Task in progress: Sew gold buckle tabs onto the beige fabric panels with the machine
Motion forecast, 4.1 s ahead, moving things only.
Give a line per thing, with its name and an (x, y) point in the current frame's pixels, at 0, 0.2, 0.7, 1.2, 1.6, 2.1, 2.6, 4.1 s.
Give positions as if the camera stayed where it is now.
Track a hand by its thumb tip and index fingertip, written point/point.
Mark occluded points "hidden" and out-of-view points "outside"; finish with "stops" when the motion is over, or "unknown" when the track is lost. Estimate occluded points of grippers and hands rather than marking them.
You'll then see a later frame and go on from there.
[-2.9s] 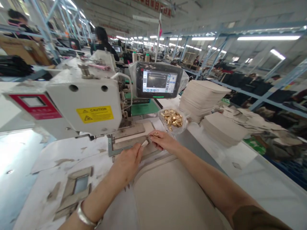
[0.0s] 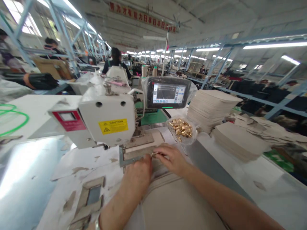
gold metal buckle: (153, 155) (153, 154) hidden hidden hidden (160, 144) (158, 143) hidden
narrow beige fabric tab: (152, 156) (153, 154) (154, 150) (147, 146) stops
left hand: (147, 162)/(149, 164) (146, 164)/(152, 159) (148, 162)/(150, 150) (145, 160)/(140, 146) stops
right hand: (157, 158)/(152, 155) (159, 159)/(150, 157) (156, 153)/(158, 154) (150, 142)/(155, 143) (151, 143)/(154, 145) (151, 146)/(159, 144) (155, 142)/(158, 143) (155, 144)/(156, 144)

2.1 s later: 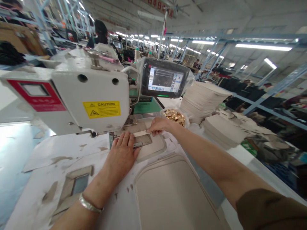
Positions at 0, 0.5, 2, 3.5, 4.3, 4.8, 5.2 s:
narrow beige fabric tab: (141, 134) (140, 133) (139, 133) (133, 135) (103, 143) (118, 136) (130, 134)
beige fabric panel: (143, 137) (143, 137) (143, 137) (140, 137) (106, 146) (122, 139) (134, 136)
left hand: (137, 147)/(132, 135) (137, 148)/(133, 136) (137, 148)/(133, 136) (128, 149)/(122, 144) (98, 156)/(87, 152) (110, 151)/(103, 142) (113, 153)/(108, 143)
right hand: (144, 134)/(152, 133) (147, 131)/(151, 131) (148, 133)/(149, 133) (146, 134)/(149, 134) (120, 139)/(123, 140) (131, 134)/(134, 135) (143, 132)/(145, 132)

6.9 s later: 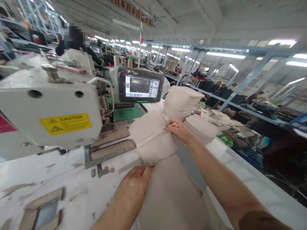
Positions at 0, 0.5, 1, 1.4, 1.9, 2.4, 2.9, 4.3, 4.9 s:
gold metal buckle: (174, 125) hidden hidden hidden hidden (197, 150) (222, 162) hidden hidden
beige fabric panel: (153, 137) (204, 163) (204, 163) (204, 163) (204, 163) (204, 163) (217, 165) hidden hidden
beige fabric panel: (170, 195) (171, 195) (153, 157) (139, 152) (127, 148) (121, 146) (122, 149) (116, 148) (116, 148)
left hand: (141, 179)/(149, 180) (143, 173)/(144, 176) (140, 180)/(142, 179) (141, 194)/(143, 173) (134, 188)/(129, 170) (129, 188)/(120, 167) (128, 191)/(124, 167) (132, 189)/(118, 172) (131, 187)/(119, 169)
right hand: (168, 128)/(171, 126) (188, 152)/(181, 144) (155, 138)/(153, 139) unknown

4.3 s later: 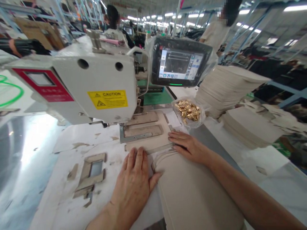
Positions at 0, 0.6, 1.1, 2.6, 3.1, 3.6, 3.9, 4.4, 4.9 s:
gold metal buckle: hidden hidden hidden hidden (188, 112) (164, 130) (159, 131) (164, 127) (157, 121)
narrow beige fabric tab: hidden hidden hidden hidden hidden hidden (155, 134) (161, 128) (151, 125)
left hand: (157, 171)/(145, 152) (156, 169)/(146, 150) (156, 168)/(146, 150) (131, 174)/(125, 169) unknown

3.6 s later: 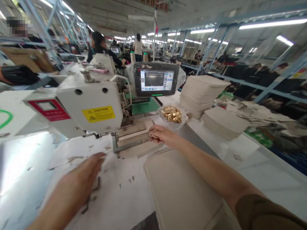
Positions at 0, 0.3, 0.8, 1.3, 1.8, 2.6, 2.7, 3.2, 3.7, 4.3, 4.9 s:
gold metal buckle: (151, 134) (147, 136) (151, 132) (146, 128) (148, 130) (149, 130) (149, 130) (150, 130) (149, 130) (149, 130) hidden
narrow beige fabric tab: hidden (144, 138) (148, 133) (141, 132) (141, 132) (141, 131) (141, 131) (141, 131) (141, 132) (141, 131) (135, 134)
left hand: (101, 161)/(103, 156) (140, 145)/(145, 145) (145, 142)/(147, 131) (142, 143)/(136, 132) (142, 143)/(136, 132) (141, 143)/(136, 132) (141, 143)/(136, 132) (141, 143)/(137, 132) (141, 143)/(136, 132) (142, 143)/(137, 132) (147, 142)/(143, 134)
right hand: (149, 133)/(151, 133) (148, 138)/(144, 138) (149, 135)/(150, 138) (143, 129)/(147, 131) (145, 132)/(151, 132) (146, 129)/(147, 126) (145, 129)/(147, 126) (147, 129)/(147, 127) (147, 130)/(147, 129) (146, 130)/(148, 129) (147, 130)/(149, 131)

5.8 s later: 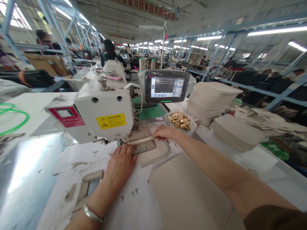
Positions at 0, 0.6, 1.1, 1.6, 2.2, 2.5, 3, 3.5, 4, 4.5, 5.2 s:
beige fabric panel: (145, 143) (125, 149) (121, 146) (138, 142) (144, 141) (146, 145) (167, 131) (270, 173) hidden hidden hidden
beige fabric panel: (187, 195) (187, 195) (187, 195) (187, 195) (187, 195) (187, 195) (199, 198) (199, 200) (195, 172) (164, 149) (146, 144)
gold metal buckle: hidden hidden (135, 140) (150, 136) (157, 135) (157, 137) (179, 124) hidden hidden hidden hidden
narrow beige fabric tab: (141, 141) (120, 146) (117, 144) (134, 139) (140, 138) (140, 141) (163, 131) hidden hidden hidden hidden
left hand: (136, 154)/(132, 148) (114, 162)/(111, 157) (111, 161)/(108, 153) (128, 160)/(126, 149) (156, 163)/(155, 159) (170, 172)/(166, 167) (169, 173)/(174, 179) (169, 169)/(170, 172) (165, 176)/(164, 160) (152, 186)/(150, 169) (148, 180)/(139, 164)
right hand: (153, 138)/(156, 138) (136, 144)/(139, 144) (132, 142)/(135, 143) (147, 137)/(149, 137) (153, 135)/(156, 135) (155, 138)/(157, 138) (173, 128)/(176, 127) (209, 147)/(210, 146) (190, 145)/(189, 145) (161, 127)/(160, 126) (154, 125)/(154, 122)

